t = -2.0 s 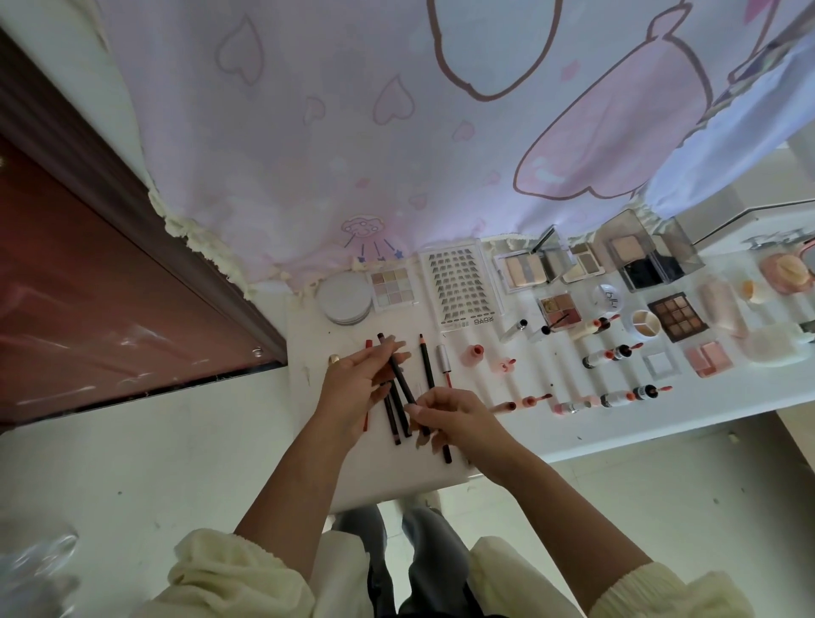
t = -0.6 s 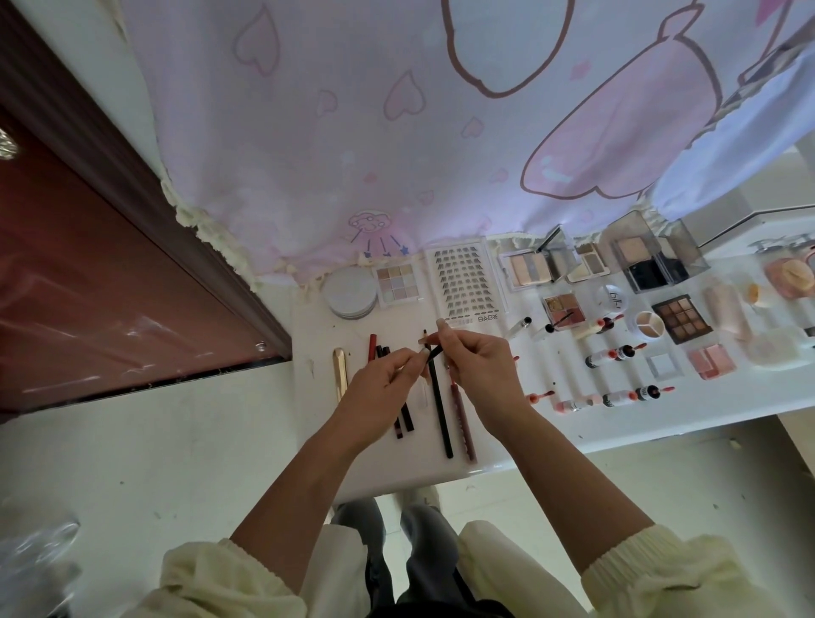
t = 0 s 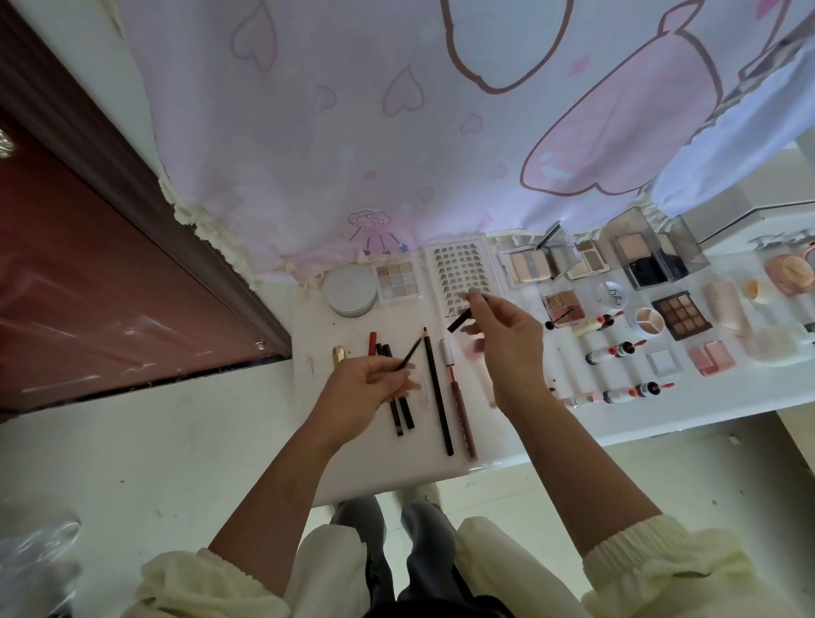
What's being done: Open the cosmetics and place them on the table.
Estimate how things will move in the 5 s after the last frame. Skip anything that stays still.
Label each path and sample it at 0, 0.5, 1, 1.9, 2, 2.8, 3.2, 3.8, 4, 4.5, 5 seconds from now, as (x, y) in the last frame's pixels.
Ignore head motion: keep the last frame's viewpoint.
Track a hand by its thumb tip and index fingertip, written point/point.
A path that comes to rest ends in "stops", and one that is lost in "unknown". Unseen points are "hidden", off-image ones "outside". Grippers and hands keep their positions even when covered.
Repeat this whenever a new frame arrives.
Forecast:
slim black eyeliner pencil: (405, 362) (383, 355) (395, 345) (429, 351) (429, 351) (441, 346) (412, 374) stops
black pencil cap: (460, 320) (415, 392) (414, 381) (425, 372) (426, 371) (438, 365) stops
thick black makeup pencil: (406, 413) (406, 413) (406, 413) (406, 413) (406, 413) (406, 413) (406, 413) (409, 377) (406, 366) (388, 354) (393, 366)
left hand: (407, 367)/(416, 360) (396, 360)/(389, 358) (406, 366)/(403, 368) (413, 368)/(413, 372) (414, 366)/(414, 371) (417, 367)/(419, 374) (392, 368)/(397, 376) (412, 352)/(413, 358) (401, 342)/(406, 349) (379, 323)/(399, 330) (411, 332)/(433, 355)
right hand: (472, 294)/(465, 296) (412, 371)/(422, 364) (424, 372)/(429, 358) (427, 383)/(427, 380) (427, 384)/(427, 382) (435, 382)/(436, 379) (403, 390)/(411, 393) (409, 399)/(414, 405) (408, 395)/(413, 403) (401, 392)/(403, 397) (422, 302)/(411, 317)

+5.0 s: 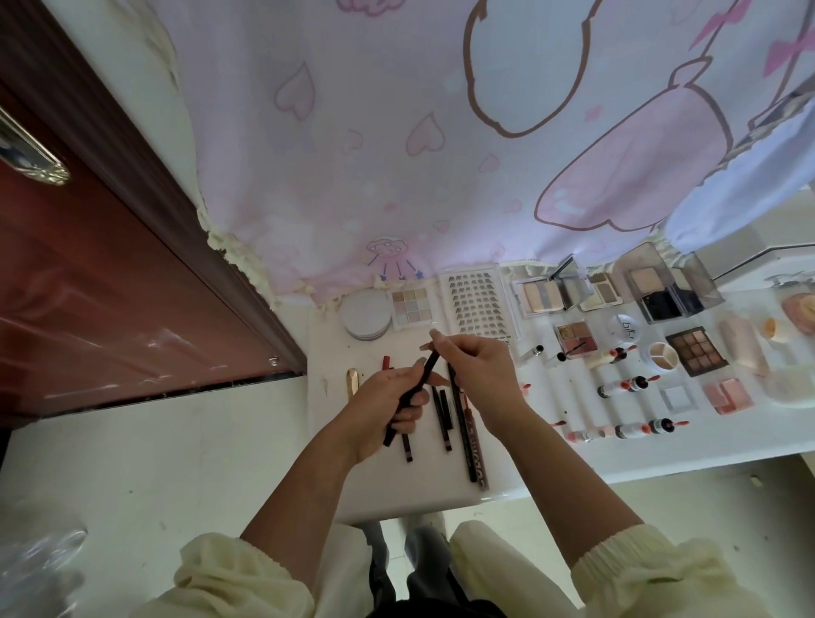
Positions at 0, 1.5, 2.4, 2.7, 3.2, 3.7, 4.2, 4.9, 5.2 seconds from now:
thick black makeup pencil: (409, 396) (397, 406) (427, 401) (420, 424) stops
black pencil with pale band: (406, 446) (406, 446) (406, 446) (406, 446) (406, 446) (380, 402) (387, 413) (410, 409) (412, 408)
left hand: (424, 359)/(445, 383) (409, 389)/(401, 389) (423, 396)/(410, 383) (410, 391)/(405, 386) (407, 418)/(396, 425) (399, 423)/(395, 426) (407, 407)/(409, 404) (409, 373)/(424, 401) (411, 369)/(418, 398)
right hand: (436, 330)/(425, 344) (427, 382)/(442, 405) (437, 404)/(436, 399) (437, 398)/(437, 393) (399, 396)/(417, 409) (400, 392)/(423, 382) (424, 364)/(426, 372) (426, 358)/(420, 369) (426, 355)/(419, 365)

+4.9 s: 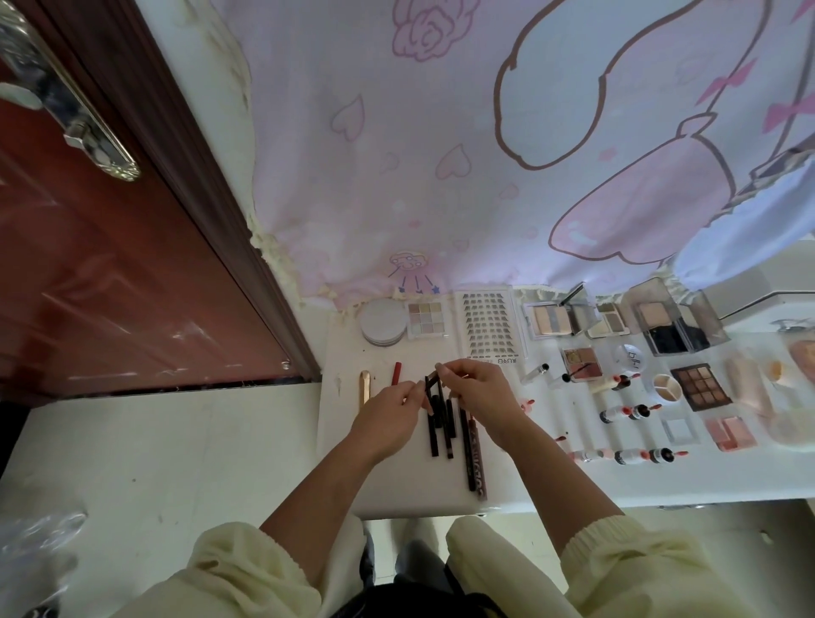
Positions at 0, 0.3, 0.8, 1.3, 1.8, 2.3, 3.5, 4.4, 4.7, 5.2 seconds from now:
black pencil with pale band: (428, 382) (430, 381) (431, 380) (426, 380) (398, 401) (404, 413) (410, 419) stops
black pencil cap: hidden hidden hidden (440, 363) (460, 350) (428, 425) (419, 423) stops
left hand: (420, 376)/(432, 405) (423, 373)/(427, 402) (424, 375)/(433, 402) (417, 385)/(428, 403) (402, 394)/(409, 402) (406, 412)/(401, 418) (403, 415)/(404, 417) (384, 384)/(384, 381) (395, 403)/(379, 401) (395, 410)/(385, 408)
right hand: (438, 364)/(431, 374) (438, 361)/(430, 370) (440, 364)/(430, 369) (436, 353)/(430, 362) (467, 336)/(462, 341) (423, 406)/(431, 411) (431, 419)/(422, 407) (421, 377)/(416, 375) (401, 381)/(412, 395) (392, 376)/(412, 382)

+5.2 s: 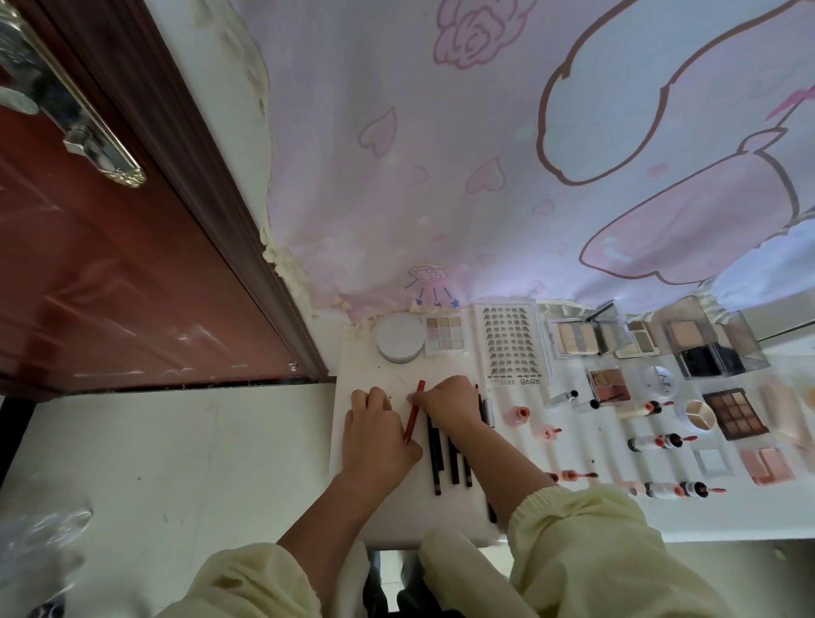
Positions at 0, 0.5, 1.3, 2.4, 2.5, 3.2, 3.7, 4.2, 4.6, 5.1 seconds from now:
red eyeliner pen: (414, 414) (434, 422) (465, 435) (409, 463) (402, 462) (398, 448) (409, 450) (412, 451) (406, 459) (406, 459)
red pen cap: hidden hidden hidden (450, 385) (457, 377) (424, 458) (415, 447) stops
left hand: (413, 436)/(402, 433) (417, 429)/(410, 426) (440, 390)/(446, 414) (421, 409)/(441, 416) (414, 412)/(431, 414) (408, 416)/(402, 415) (414, 420)/(400, 421) (409, 423)/(405, 423) (395, 420)/(402, 424) (392, 439)/(369, 457)
right hand: (409, 397)/(431, 406) (440, 360)/(435, 377) (443, 376)/(434, 392) (459, 359)/(444, 376) (465, 354)/(450, 370) (423, 445)/(430, 448) (426, 428)/(422, 423) (428, 437)/(423, 432) (435, 429)/(425, 422) (395, 409)/(401, 420)

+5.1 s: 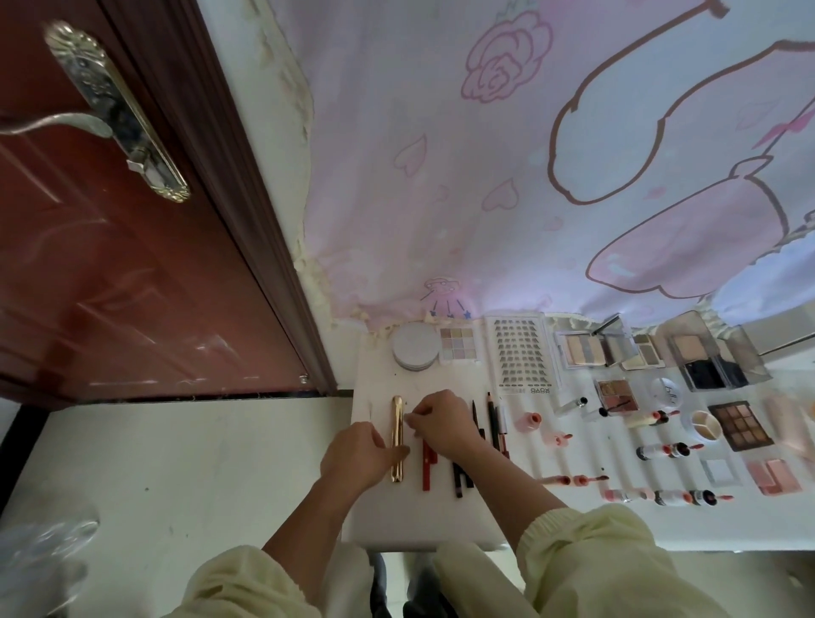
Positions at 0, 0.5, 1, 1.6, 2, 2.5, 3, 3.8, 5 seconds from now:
gold mascara tube: (397, 440) (373, 434) (366, 402) (389, 386) (413, 390) (424, 404) (429, 408) (431, 398) (418, 386)
left hand: (409, 442)/(387, 458) (386, 469)/(376, 475) (404, 418)/(407, 414) (410, 364)/(415, 363) (431, 375)/(432, 380) (430, 379)/(433, 390) (434, 387)/(436, 405) (439, 391)/(435, 401) (425, 383)/(426, 393)
right hand: (411, 414)/(416, 425) (387, 415)/(403, 425) (410, 374)/(416, 390) (429, 384)/(410, 404) (449, 350)/(437, 372) (443, 347)/(443, 376) (441, 364)/(447, 383) (440, 359)/(450, 381) (434, 356)/(440, 365)

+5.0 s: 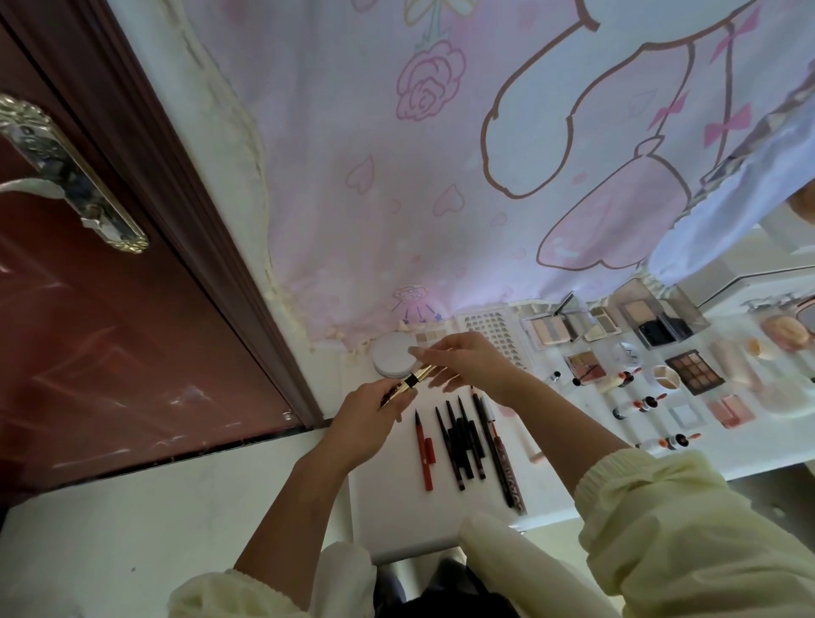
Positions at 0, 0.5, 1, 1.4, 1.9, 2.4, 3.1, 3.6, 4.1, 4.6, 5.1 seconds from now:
gold mascara tube: (405, 385) (396, 393) (394, 434) (399, 453) (403, 462) stops
round white powder jar: (393, 353) (393, 353) (393, 353) (393, 353) (393, 353) (393, 353) (396, 352) (397, 348) (414, 357) (427, 360) (427, 357)
left hand: (411, 383)/(413, 394) (399, 393)/(403, 405) (402, 431)/(394, 447) (408, 454)/(393, 467) (419, 456)/(395, 471) (380, 383)/(369, 395) (413, 374)/(384, 334) (411, 355)/(397, 334) (395, 327)/(414, 339) (405, 326)/(436, 342) (408, 320)/(432, 342)
right hand: (415, 356)/(422, 365) (412, 354)/(425, 346) (388, 390)/(402, 384) (386, 407)/(395, 401) (387, 410)/(391, 403) (421, 353)/(419, 354) (428, 357)/(417, 356) (418, 331)/(422, 349) (433, 335)/(444, 341) (418, 380)/(428, 358) (410, 380)/(419, 348)

